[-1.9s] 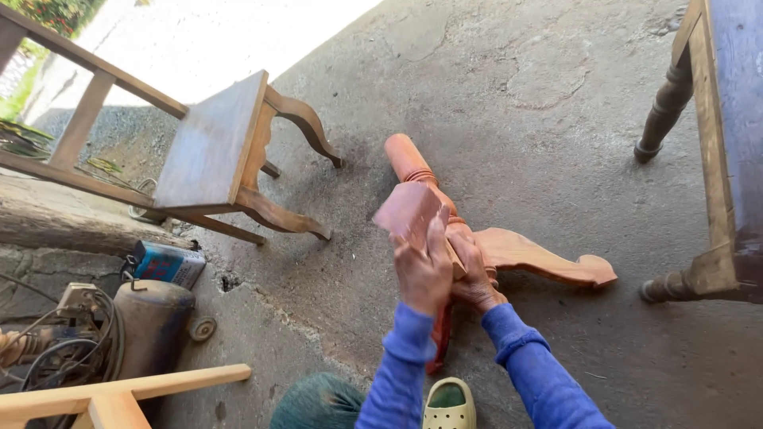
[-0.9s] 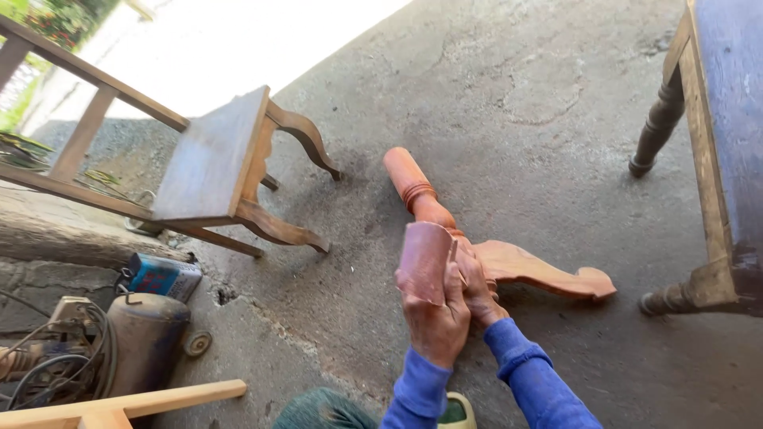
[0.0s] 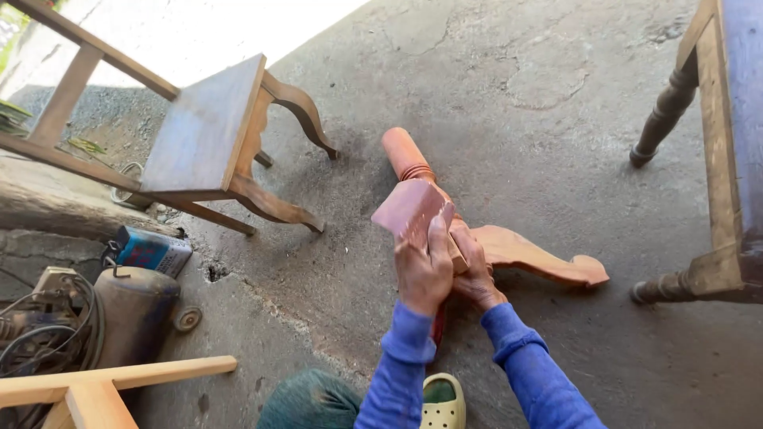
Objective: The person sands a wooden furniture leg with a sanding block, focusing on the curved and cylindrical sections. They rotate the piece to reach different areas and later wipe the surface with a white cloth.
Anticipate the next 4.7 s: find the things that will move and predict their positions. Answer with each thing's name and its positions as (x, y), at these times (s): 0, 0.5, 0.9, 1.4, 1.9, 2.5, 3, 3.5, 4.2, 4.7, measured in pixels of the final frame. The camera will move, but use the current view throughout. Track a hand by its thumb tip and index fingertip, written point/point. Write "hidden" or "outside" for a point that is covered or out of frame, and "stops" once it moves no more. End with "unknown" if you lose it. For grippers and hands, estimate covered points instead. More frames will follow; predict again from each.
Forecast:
three-footed wooden pedestal leg: (453, 222) (444, 227) (430, 219) (400, 228) (371, 242) (373, 240) stops
sanding block wrapped in sandpaper: (411, 213) (421, 198) (447, 187) (409, 204) (403, 207) (407, 214) (394, 237) (421, 217) (411, 227) (423, 226)
left hand: (442, 232)/(448, 213) (443, 206)/(454, 206) (454, 196)/(448, 209) (423, 222)/(437, 216) (408, 212)/(428, 206) (414, 225)/(418, 227) (399, 247)/(406, 232) (438, 227)/(450, 231) (414, 223)/(429, 232) (417, 219)/(431, 224)
right hand: (429, 264)/(439, 230) (435, 262)/(437, 230) (436, 277)/(445, 218) (451, 207)/(451, 186) (424, 204)/(434, 187) (424, 216)/(433, 195) (426, 219)/(426, 205) (428, 221)/(426, 223) stops

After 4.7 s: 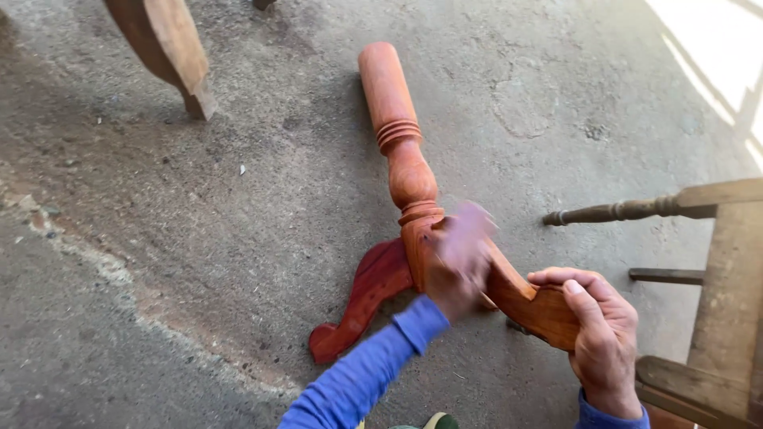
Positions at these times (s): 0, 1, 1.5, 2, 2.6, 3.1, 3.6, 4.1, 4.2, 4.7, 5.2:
sanding block wrapped in sandpaper: (465, 235) (465, 231) (426, 209) (483, 245) (459, 208) (482, 244) (520, 278) (467, 229) (432, 196) (424, 207) (508, 270)
left hand: (470, 228)/(468, 234) (477, 247)/(474, 239) (453, 228)/(453, 214) (456, 217)/(449, 212) (483, 229)/(479, 219) (492, 256)/(497, 237) (515, 287)/(520, 269) (479, 244)/(475, 236) (458, 215)/(455, 209) (452, 224)/(451, 210) (497, 255)/(495, 235)

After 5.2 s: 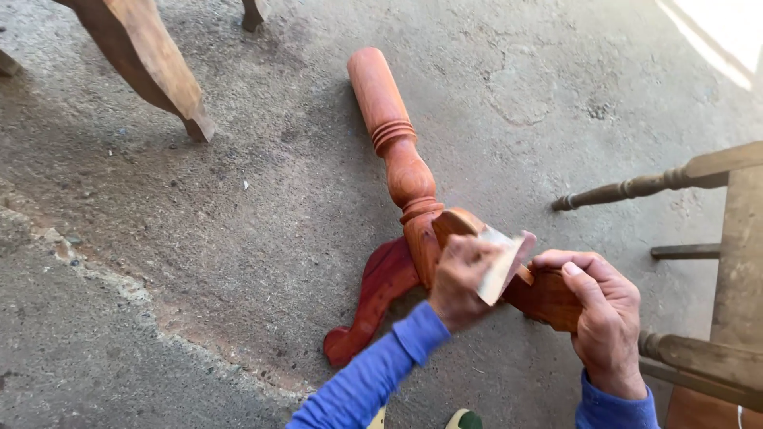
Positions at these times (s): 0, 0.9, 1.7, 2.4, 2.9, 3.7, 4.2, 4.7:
three-footed wooden pedestal leg: (424, 224) (437, 228) (526, 269) (506, 277) (430, 234) (413, 196) (404, 205) (409, 216)
sanding block wrapped in sandpaper: (504, 265) (421, 228) (496, 330) (416, 299) (411, 288) (391, 243) (402, 242) (450, 271)
left hand: (492, 251)/(489, 230) (448, 234)/(457, 220) (528, 307)/(528, 286) (430, 308)/(413, 270) (418, 290)/(411, 265) (376, 249)/(395, 219) (427, 257)/(433, 242) (481, 280)/(482, 248)
right hand: (571, 268)/(547, 262) (587, 276)/(567, 256) (582, 279)/(559, 252) (622, 303)/(556, 273) (555, 251)/(549, 260) (549, 257)/(532, 276) (541, 225)/(513, 204) (532, 240)/(532, 212)

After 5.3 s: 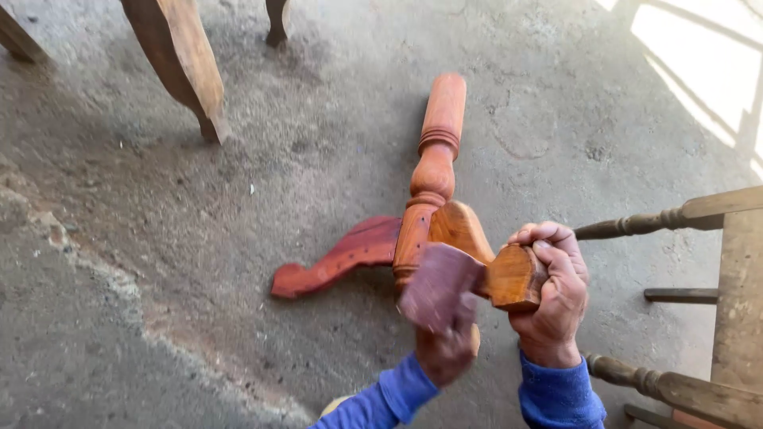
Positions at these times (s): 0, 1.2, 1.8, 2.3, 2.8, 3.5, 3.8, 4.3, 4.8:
three-footed wooden pedestal leg: (422, 220) (418, 216) (423, 210) (426, 214) (428, 208) (507, 215) (540, 232) (540, 240) (482, 236)
sanding block wrapped in sandpaper: (440, 287) (436, 290) (448, 259) (472, 273) (491, 245) (535, 273) (478, 237) (566, 339) (575, 213)
left hand: (469, 296)/(471, 274) (463, 296)/(440, 266) (478, 278)/(475, 251) (504, 286)/(510, 260) (522, 267)/(533, 243) (564, 292)/(571, 260) (502, 267)/(504, 252) (579, 333)/(579, 311) (580, 249)/(550, 248)
right hand: (543, 247)/(540, 234) (546, 248)/(540, 235) (548, 244)/(540, 232) (553, 252)/(548, 235) (551, 248)/(543, 236) (489, 311)/(531, 236) (499, 269)/(519, 239) (476, 283)/(499, 253) (439, 292)/(467, 241)

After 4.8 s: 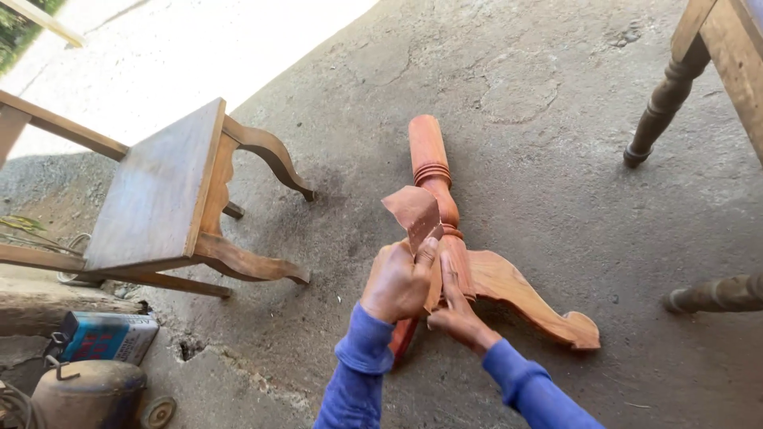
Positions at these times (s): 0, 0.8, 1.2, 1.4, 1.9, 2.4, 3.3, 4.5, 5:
three-footed wooden pedestal leg: (449, 247) (450, 241) (450, 253) (425, 256) (375, 272) (365, 277) (353, 271) (353, 277) (358, 277)
sanding block wrapped in sandpaper: (415, 214) (385, 213) (363, 243) (360, 307) (404, 297) (412, 325) (396, 257) (397, 242) (410, 256)
left hand: (430, 239)/(429, 247) (411, 221)/(417, 212) (366, 241)/(384, 227) (388, 297)/(390, 276) (415, 293)/(430, 285) (420, 323)/(422, 302) (406, 258)/(411, 246) (403, 240)/(415, 231) (421, 258)/(429, 249)
right hand: (431, 316)/(446, 257) (436, 241)/(434, 219) (411, 289)/(413, 247) (394, 284)/(388, 278) (386, 263)/(383, 263) (397, 254)/(388, 255) (392, 259)/(376, 252) stops

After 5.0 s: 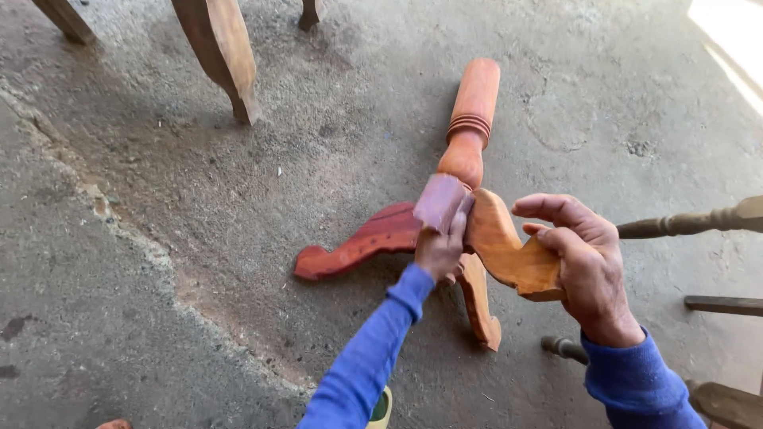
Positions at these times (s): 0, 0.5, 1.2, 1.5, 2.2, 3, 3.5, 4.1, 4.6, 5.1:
sanding block wrapped in sandpaper: (441, 203) (439, 204) (428, 244) (439, 214) (429, 242) (429, 216) (430, 225) (442, 227) (441, 202) (449, 239)
left hand: (459, 215)/(463, 209) (455, 213)/(443, 198) (444, 255)/(439, 232) (451, 228)/(430, 206) (443, 254)/(431, 235) (445, 232)/(420, 216) (447, 241)/(428, 217) (468, 246)/(465, 221) (465, 217)/(461, 211) (474, 249)/(477, 231)

